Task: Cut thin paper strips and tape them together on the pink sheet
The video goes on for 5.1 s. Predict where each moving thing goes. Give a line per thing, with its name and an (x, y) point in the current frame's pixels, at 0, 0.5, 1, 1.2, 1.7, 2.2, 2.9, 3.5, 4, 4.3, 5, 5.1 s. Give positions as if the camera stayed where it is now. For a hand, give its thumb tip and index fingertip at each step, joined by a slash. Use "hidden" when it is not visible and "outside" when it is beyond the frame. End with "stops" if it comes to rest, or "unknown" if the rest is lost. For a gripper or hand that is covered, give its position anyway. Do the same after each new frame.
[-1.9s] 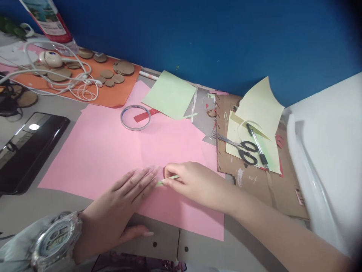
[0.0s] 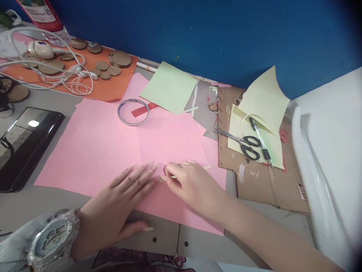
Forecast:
thin pale yellow-green paper strip: (161, 180) (163, 179) (164, 178) (164, 178) (169, 177) (169, 178) (169, 178) (168, 177) (168, 177) (173, 177) (178, 176) (178, 175)
left hand: (151, 223)/(160, 179) (151, 222)/(160, 181) (150, 219)/(159, 181) (156, 219)/(159, 180) (161, 222)/(168, 177) (160, 222)/(168, 177) (159, 217)/(168, 177) (161, 219)/(169, 176) (160, 217)/(167, 175) (163, 218)/(174, 176) (166, 228)/(176, 174) (165, 226)/(176, 174)
right hand: (167, 175)/(173, 182) (175, 173)/(179, 178) (178, 172)/(184, 178) (178, 172)/(185, 179) (177, 172)/(185, 178) (177, 172)/(186, 178) (177, 172)/(187, 179) (178, 172)/(188, 179) (177, 172)/(187, 179) (178, 172)/(187, 178) (189, 170)/(194, 175) (192, 168)/(197, 173)

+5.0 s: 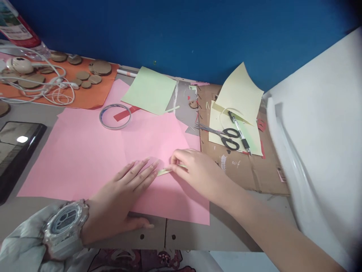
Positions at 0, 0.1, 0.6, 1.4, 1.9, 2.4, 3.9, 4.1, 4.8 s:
thin pale yellow-green paper strip: (161, 172) (161, 172) (162, 172) (162, 173) (161, 173) (161, 173) (171, 169) (171, 168) (163, 171)
right hand: (170, 166)/(175, 170) (173, 163)/(178, 167) (174, 163)/(181, 168) (175, 164)/(182, 168) (175, 164)/(182, 168) (175, 164)/(182, 168) (180, 162)/(188, 167) stops

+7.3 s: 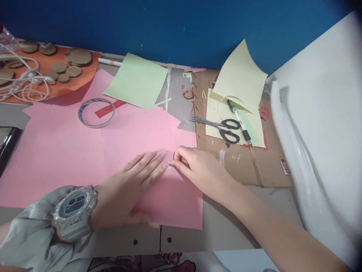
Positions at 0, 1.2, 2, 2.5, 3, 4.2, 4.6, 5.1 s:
thin pale yellow-green paper strip: (158, 172) (158, 171) (166, 168) (168, 167) (169, 166) (159, 170) (165, 167) (165, 167)
black-handled scissors: (218, 126) (218, 126) (218, 126) (218, 126) (218, 126) (218, 126) (218, 126) (209, 122)
left hand: (158, 222)/(169, 166) (158, 223)/(169, 170) (158, 227)/(166, 163) (157, 226)/(167, 166) (156, 219)/(166, 165) (151, 212)/(156, 166) (105, 231)/(100, 186) (155, 173)/(170, 146)
right hand: (173, 160)/(181, 165) (174, 163)/(180, 170) (174, 161)/(182, 167) (178, 160)/(186, 166) (187, 153)/(190, 159) (178, 182)/(179, 159) (180, 182)/(181, 158) (218, 133)/(210, 134)

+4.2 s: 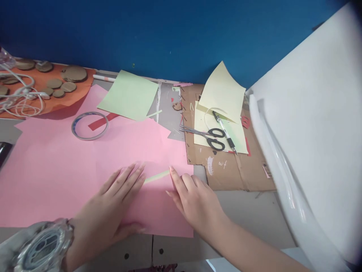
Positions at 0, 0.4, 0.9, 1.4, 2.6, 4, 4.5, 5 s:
thin pale yellow-green paper strip: (152, 179) (158, 176) (158, 176) (158, 176) (151, 179) (126, 189) (115, 178) (114, 180)
small pink paper sheet: (131, 152) (131, 152) (131, 152) (131, 152) (115, 151) (125, 159) (115, 149) (115, 150)
black-handled scissors: (205, 134) (205, 134) (197, 132) (206, 136) (176, 156) (207, 177) (165, 181) (166, 179)
left hand: (144, 222)/(148, 176) (96, 246)/(92, 198) (147, 183)/(160, 156) (161, 170)/(170, 152) (160, 176)/(163, 168) (161, 178)/(167, 181) (145, 153)/(144, 178) unknown
right hand: (170, 190)/(171, 168) (172, 190)/(173, 167) (203, 143)/(197, 143) (218, 141)/(213, 137) (164, 172)/(170, 168) (168, 180)/(178, 172) (154, 210)/(157, 197) (168, 211)/(162, 201)

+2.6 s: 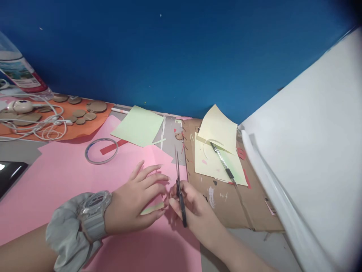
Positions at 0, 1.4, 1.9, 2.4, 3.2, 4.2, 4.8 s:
thin pale yellow-green paper strip: (152, 209) (126, 220) (117, 206) (116, 208) (114, 213) hidden (115, 211)
small pink paper sheet: (124, 178) (135, 186) (126, 176) (126, 177) (127, 179) hidden (127, 178)
black-handled scissors: (179, 185) (210, 212) (167, 214) (169, 211) (168, 207) (168, 207) (168, 204)
left hand: (163, 206)/(166, 198) (165, 209)/(169, 213) (151, 181)/(147, 208) unknown
right hand: (167, 203)/(173, 199) (172, 212)/(181, 204) (158, 246)/(160, 232) (173, 247)/(165, 236) (172, 238)/(167, 230) (168, 232)/(165, 233) (165, 228)/(164, 231)

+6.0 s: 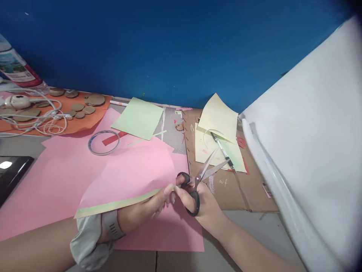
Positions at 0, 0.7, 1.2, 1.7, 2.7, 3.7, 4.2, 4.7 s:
thin pale yellow-green paper strip: (126, 202) (133, 212) (164, 205) (162, 213) (158, 238) stops
small pink paper sheet: (134, 171) (137, 176) (139, 171) (153, 189) (153, 193) stops
black-handled scissors: (197, 180) (222, 161) (214, 148) (211, 155) (211, 159) stops
thin roll of tape: (104, 143) (104, 143) (104, 143) (104, 143) (109, 142) (171, 169) (170, 168) (175, 171)
left hand: (170, 187)/(167, 208) (169, 239)/(178, 249) (161, 242)/(180, 190) (175, 261)/(194, 229) (121, 156)/(119, 148) (174, 187)/(184, 172) (175, 187)/(181, 171) (179, 189)/(183, 183)
right hand: (172, 190)/(174, 195) (196, 165)/(193, 164) (216, 164)/(218, 163) (219, 163)/(222, 160) (203, 183)/(195, 178) (197, 189)/(187, 170) (192, 190)/(182, 176) (185, 187)/(186, 187)

